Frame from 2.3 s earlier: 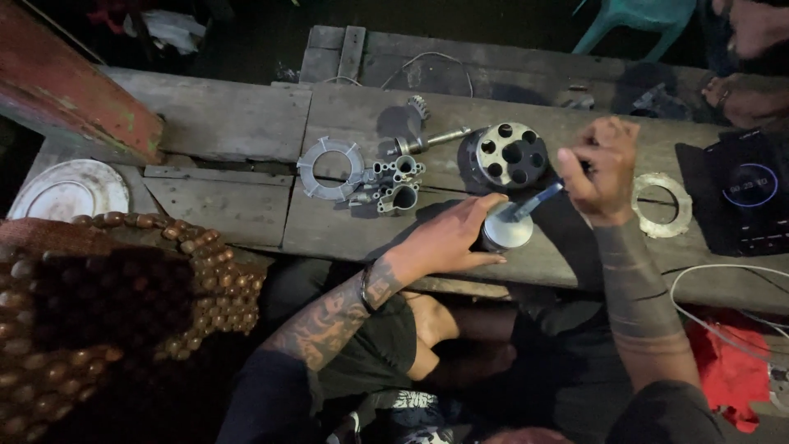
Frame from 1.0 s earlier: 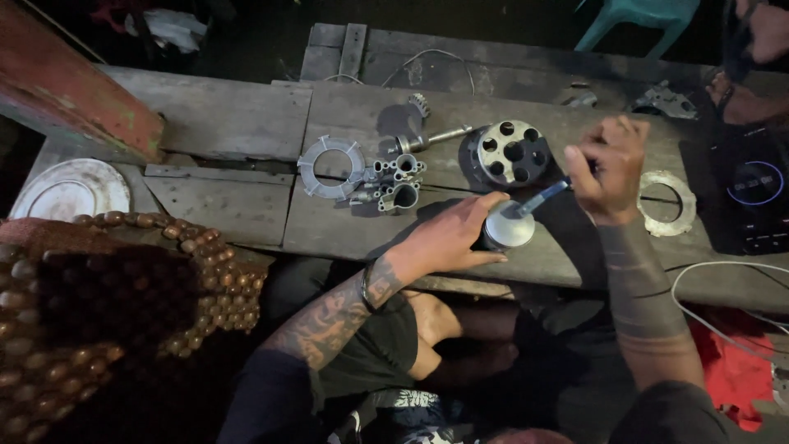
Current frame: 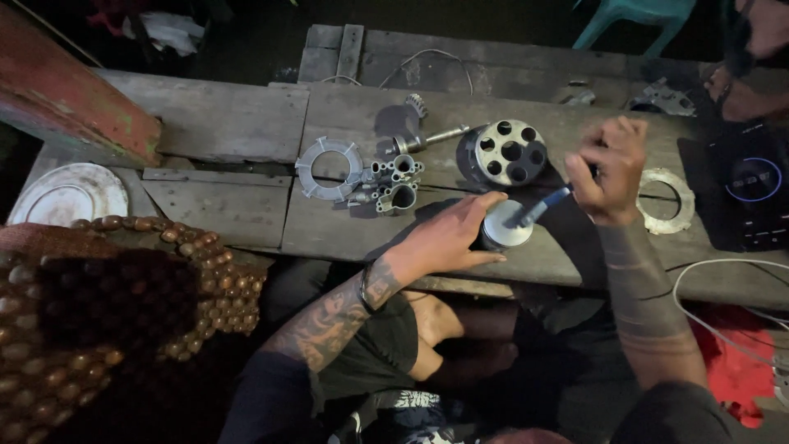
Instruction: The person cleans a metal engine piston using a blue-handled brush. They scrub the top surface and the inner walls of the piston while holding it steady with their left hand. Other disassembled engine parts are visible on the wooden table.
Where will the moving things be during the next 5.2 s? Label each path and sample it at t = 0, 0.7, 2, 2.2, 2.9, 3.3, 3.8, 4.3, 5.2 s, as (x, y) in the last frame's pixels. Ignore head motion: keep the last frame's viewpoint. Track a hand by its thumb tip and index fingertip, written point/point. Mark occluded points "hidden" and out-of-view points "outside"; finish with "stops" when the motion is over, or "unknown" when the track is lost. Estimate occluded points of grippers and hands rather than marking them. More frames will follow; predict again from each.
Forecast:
blue-handled brush: (550, 201) (545, 198) (536, 193) (535, 210) (534, 203) (538, 191) (534, 214) (541, 223) (534, 194)
right hand: (561, 156)/(582, 172) (556, 151)/(577, 169) (550, 149)/(575, 166) (543, 167)/(570, 176) (548, 162)/(570, 176) (552, 150)/(573, 168) (539, 171)/(558, 182) (552, 173)/(570, 181) (531, 192)/(557, 167)

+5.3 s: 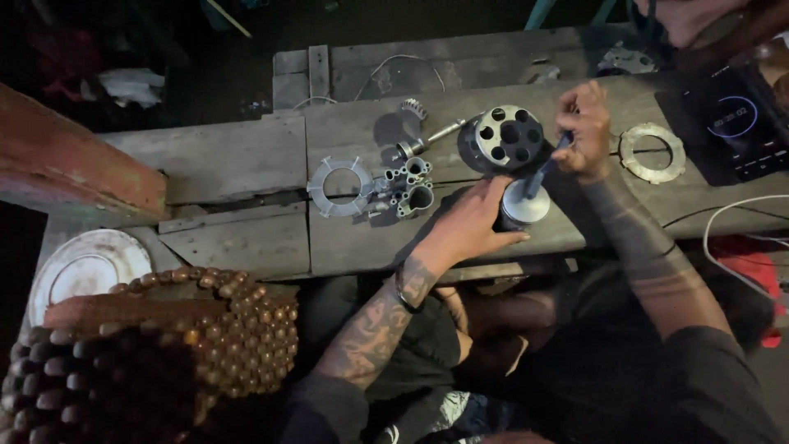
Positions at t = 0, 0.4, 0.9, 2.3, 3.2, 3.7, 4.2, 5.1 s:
blue-handled brush: (547, 165) (564, 158) (561, 159) (556, 178) (564, 153) (554, 162) (554, 176) (559, 172)
right hand: (554, 159)/(563, 137) (567, 145)/(569, 130) (573, 150)/(575, 131) (555, 153)/(569, 142) (542, 173)/(571, 133) (543, 171)/(567, 141) (537, 184)/(558, 147) (540, 185)/(566, 150)

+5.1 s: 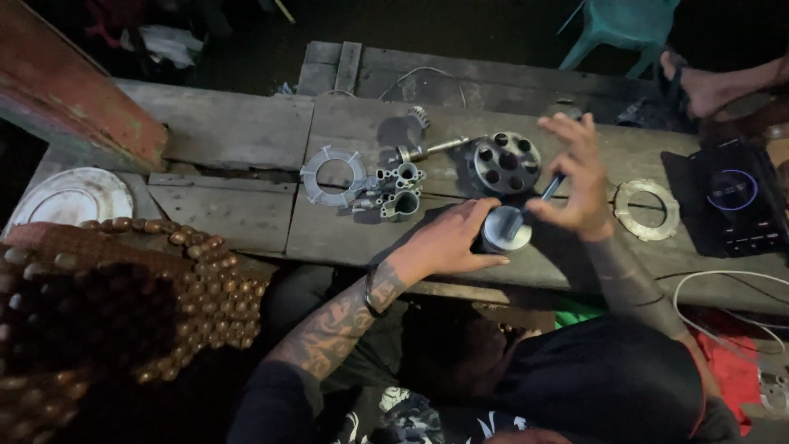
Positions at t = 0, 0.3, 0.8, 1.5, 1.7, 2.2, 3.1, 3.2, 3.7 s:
blue-handled brush: (539, 201) (539, 205) (540, 214) (540, 216) (549, 202) (541, 206) (535, 229) (546, 213) (542, 219)
right hand: (517, 209)/(550, 181) (518, 217)/(550, 190) (525, 221)/(559, 192) (523, 229)/(558, 192) (534, 214)/(572, 185) (527, 218)/(561, 187) (521, 235)/(560, 199) (526, 228)/(564, 194) (528, 227)/(566, 194)

